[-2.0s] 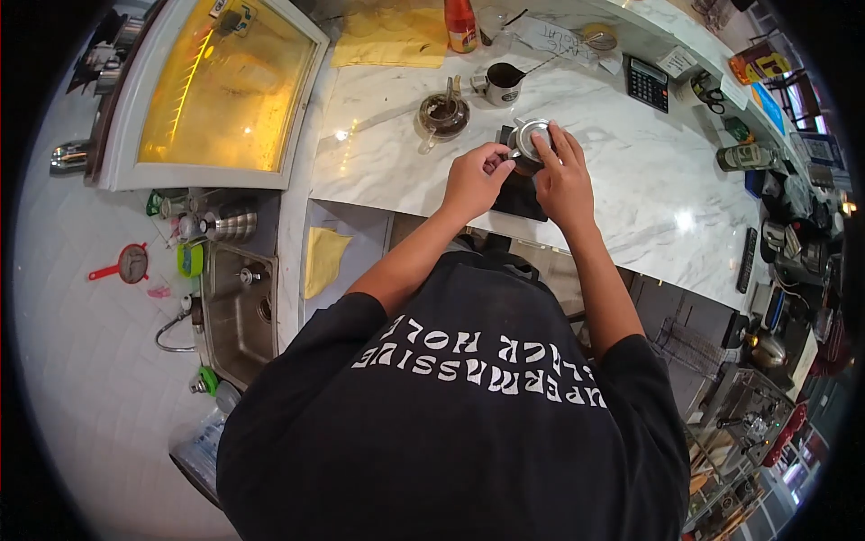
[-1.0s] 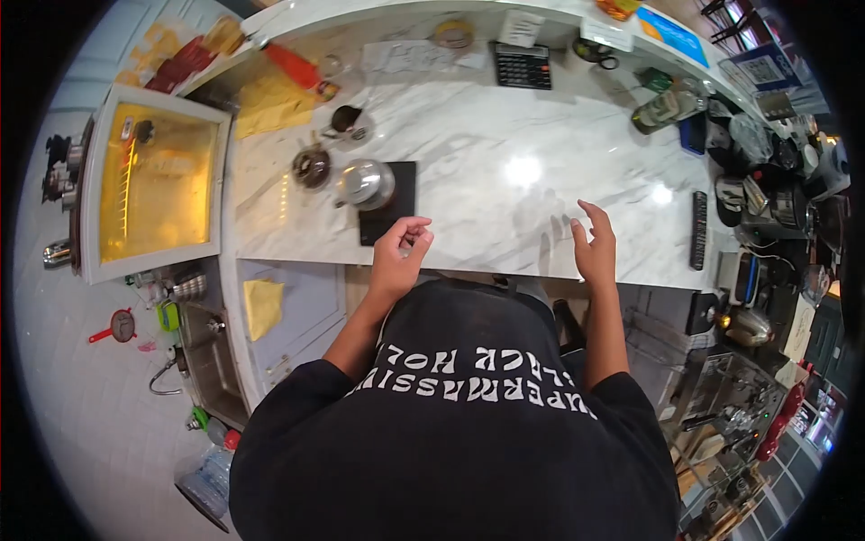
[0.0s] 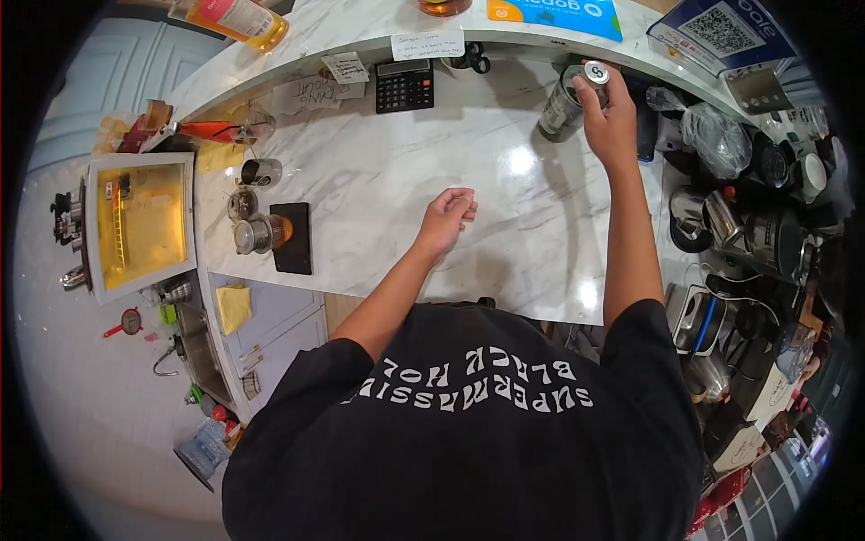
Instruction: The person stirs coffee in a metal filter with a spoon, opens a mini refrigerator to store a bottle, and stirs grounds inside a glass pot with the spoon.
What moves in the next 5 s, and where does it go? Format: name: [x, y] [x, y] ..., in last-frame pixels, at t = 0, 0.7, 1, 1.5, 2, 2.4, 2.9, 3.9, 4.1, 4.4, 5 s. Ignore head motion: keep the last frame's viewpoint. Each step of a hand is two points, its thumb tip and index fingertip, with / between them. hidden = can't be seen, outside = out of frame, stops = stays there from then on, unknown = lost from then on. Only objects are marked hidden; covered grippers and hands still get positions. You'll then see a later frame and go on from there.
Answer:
glass syrup bottle with green label and silver cap: [569, 100] [455, 229] [366, 286] [273, 342] [232, 331] [174, 318] [161, 287] [181, 283] [183, 285] [177, 296] [150, 265]
left hand: [470, 193]/[474, 194] [396, 242]/[420, 242] [334, 296]/[352, 294] [268, 351]/[277, 347] [238, 339]/[244, 334] [202, 310]/[208, 305] [137, 290]/[135, 290] [150, 283]/[147, 287] [154, 280]/[150, 282] [138, 273]/[140, 265] [126, 262]/[131, 257]
right hand: [575, 82]/[586, 68] [434, 235]/[435, 203] [296, 331]/[293, 298] [219, 388]/[212, 371] [185, 364]/[181, 351] [158, 326]/[152, 314] [144, 292]/[141, 281] [167, 279]/[163, 270] [172, 285]/[168, 273] [169, 297]/[165, 285] [142, 260]/[141, 252]

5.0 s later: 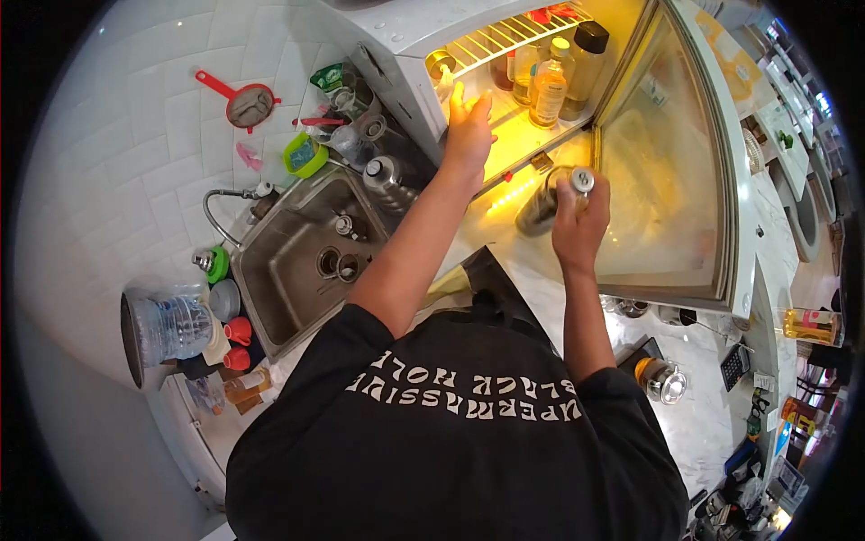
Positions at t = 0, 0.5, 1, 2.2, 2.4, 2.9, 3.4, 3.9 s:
glass syrup bottle with green label and silver cap: [549, 202] [533, 102] [518, 69] [500, 70] [500, 69] [494, 69] [490, 74] [490, 74]
left hand: [488, 96]/[465, 88] [476, 82]/[458, 75] [462, 82]/[459, 78] [456, 88]/[457, 84] [452, 90]/[453, 85] [462, 115]/[459, 103] [393, 219]/[413, 207] [441, 228]/[457, 223]
right hand: [561, 183]/[575, 174] [527, 83]/[547, 75] [501, 69]/[531, 52] [483, 71]/[511, 54] [483, 70]/[510, 54] [482, 68]/[504, 44] [518, 149]/[538, 129] [596, 316]/[621, 302]

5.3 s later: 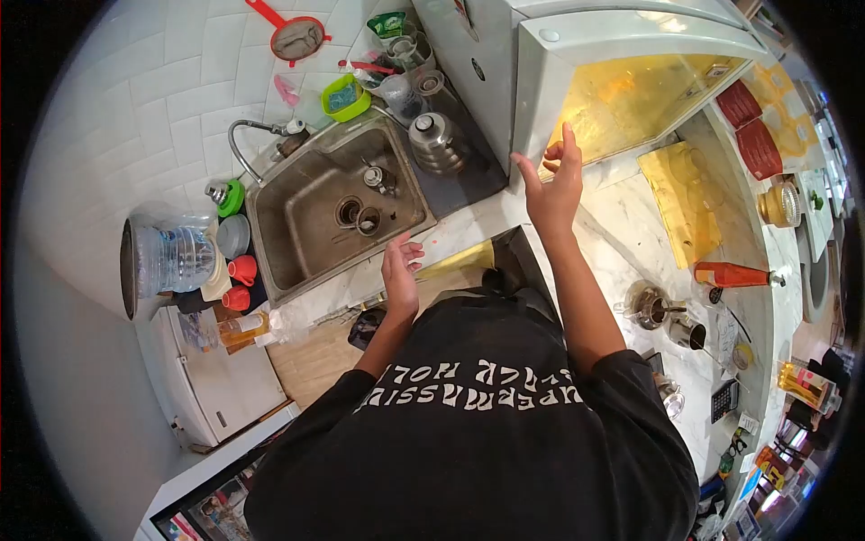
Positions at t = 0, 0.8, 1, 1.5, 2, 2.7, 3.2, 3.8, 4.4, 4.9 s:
mini refrigerator glass door: [635, 97] [617, 96] stops
round metal filter lid: [672, 400] [672, 400] [672, 400] [671, 406] [687, 422] [671, 398] stops
long twisted bar spoon: hidden hidden hidden [716, 353] [716, 353] [716, 353] [716, 353] [722, 401] [672, 454] [667, 460]
left hand: [390, 243]/[409, 235] [508, 271]/[519, 269] [563, 315]/[570, 311] [628, 378]/[630, 371] [640, 382]/[643, 374] [648, 365]/[650, 357] [657, 367]/[658, 359] [655, 394]/[659, 381] [654, 400]/[653, 391] [655, 400]/[656, 391]
right hand: [515, 158]/[567, 125] [623, 333]/[659, 316] [649, 398]/[679, 390] [657, 421]/[691, 407] [675, 431]/[702, 421] [657, 400]/[678, 396] [717, 370]/[724, 363] [731, 424]/[726, 412] [678, 470]/[679, 464] [675, 467]/[677, 463]

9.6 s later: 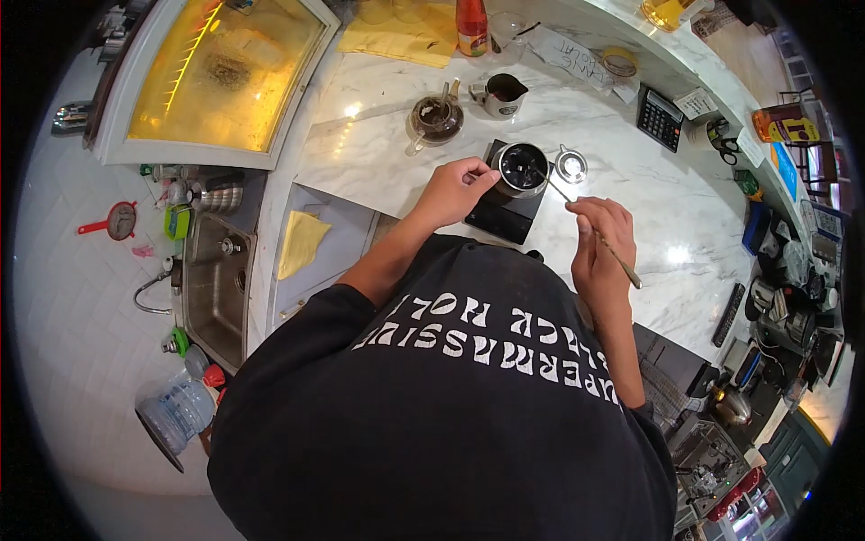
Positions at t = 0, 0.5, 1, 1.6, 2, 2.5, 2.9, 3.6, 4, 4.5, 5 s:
long twisted bar spoon: [584, 218] [591, 220] [604, 223] [645, 176] [575, 79] [554, 75] stops
glass pot of coffee grounds: [437, 118] [437, 118] [437, 118] [437, 118] [437, 118] [436, 117] [435, 117] [427, 177] [388, 225] [398, 232] [468, 174]
short metal spoon: [445, 97] [445, 97] [445, 97] [445, 97] [445, 97] [445, 97] [445, 97] [468, 187] [421, 250] [430, 272] [576, 204]
left hand: [497, 176]/[490, 179] [496, 177]/[489, 179] [496, 179]/[491, 178] [468, 167]/[467, 161] [432, 152]/[422, 147] [425, 138]/[420, 151] [417, 135]/[423, 148] [413, 217]/[420, 218] [372, 261]/[378, 261] [380, 264]/[386, 265] [446, 208]/[451, 208]
right hand: [585, 215]/[578, 209] [586, 217]/[582, 210] [610, 221]/[599, 214] [703, 190]/[679, 181] [603, 72]/[587, 79] [558, 64]/[551, 75] [555, 83]/[556, 90] [460, 198]/[461, 176] [422, 259]/[415, 247] [464, 270]/[457, 250] [620, 209]/[603, 192]

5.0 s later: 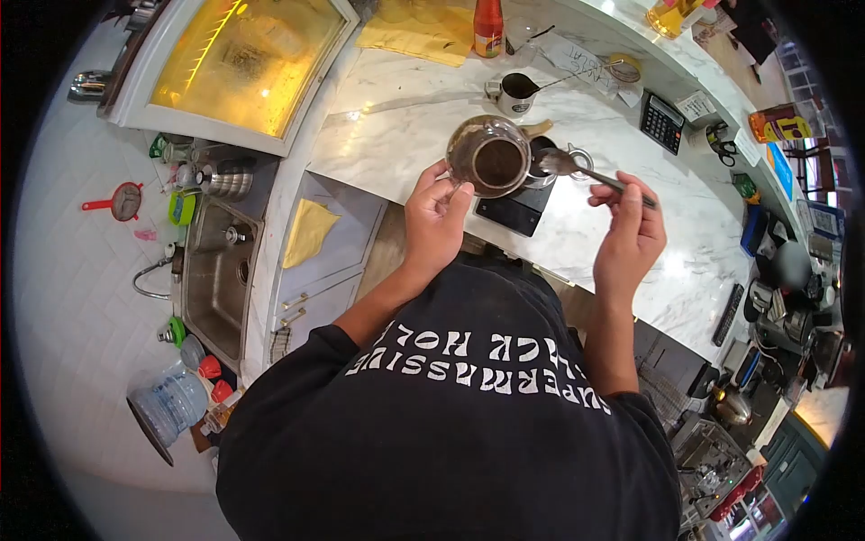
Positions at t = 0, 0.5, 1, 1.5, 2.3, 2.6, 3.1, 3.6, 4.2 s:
glass pot of coffee grounds: [489, 156] [477, 145] [486, 140] [479, 129] [481, 116] [483, 115] [495, 116] [483, 108] [493, 120]
short metal spoon: [595, 176] [568, 162] [563, 172] [501, 167] [512, 150] [514, 144] [538, 147] [569, 149] [545, 152]
left hand: [467, 187]/[471, 188] [454, 176]/[461, 187] [455, 170]/[461, 174] [444, 160]/[439, 176] [450, 152]/[444, 161] [454, 148]/[453, 150] [465, 142]/[467, 148] [454, 134]/[460, 140] [459, 148]/[455, 161]
right hand: [631, 187]/[616, 173] [575, 174]/[575, 162] [592, 198]/[586, 180] [509, 180]/[508, 168] [533, 154]/[520, 148] [540, 149]/[524, 143] [578, 166]/[564, 156] [591, 175]/[587, 165] [571, 181]/[567, 166]

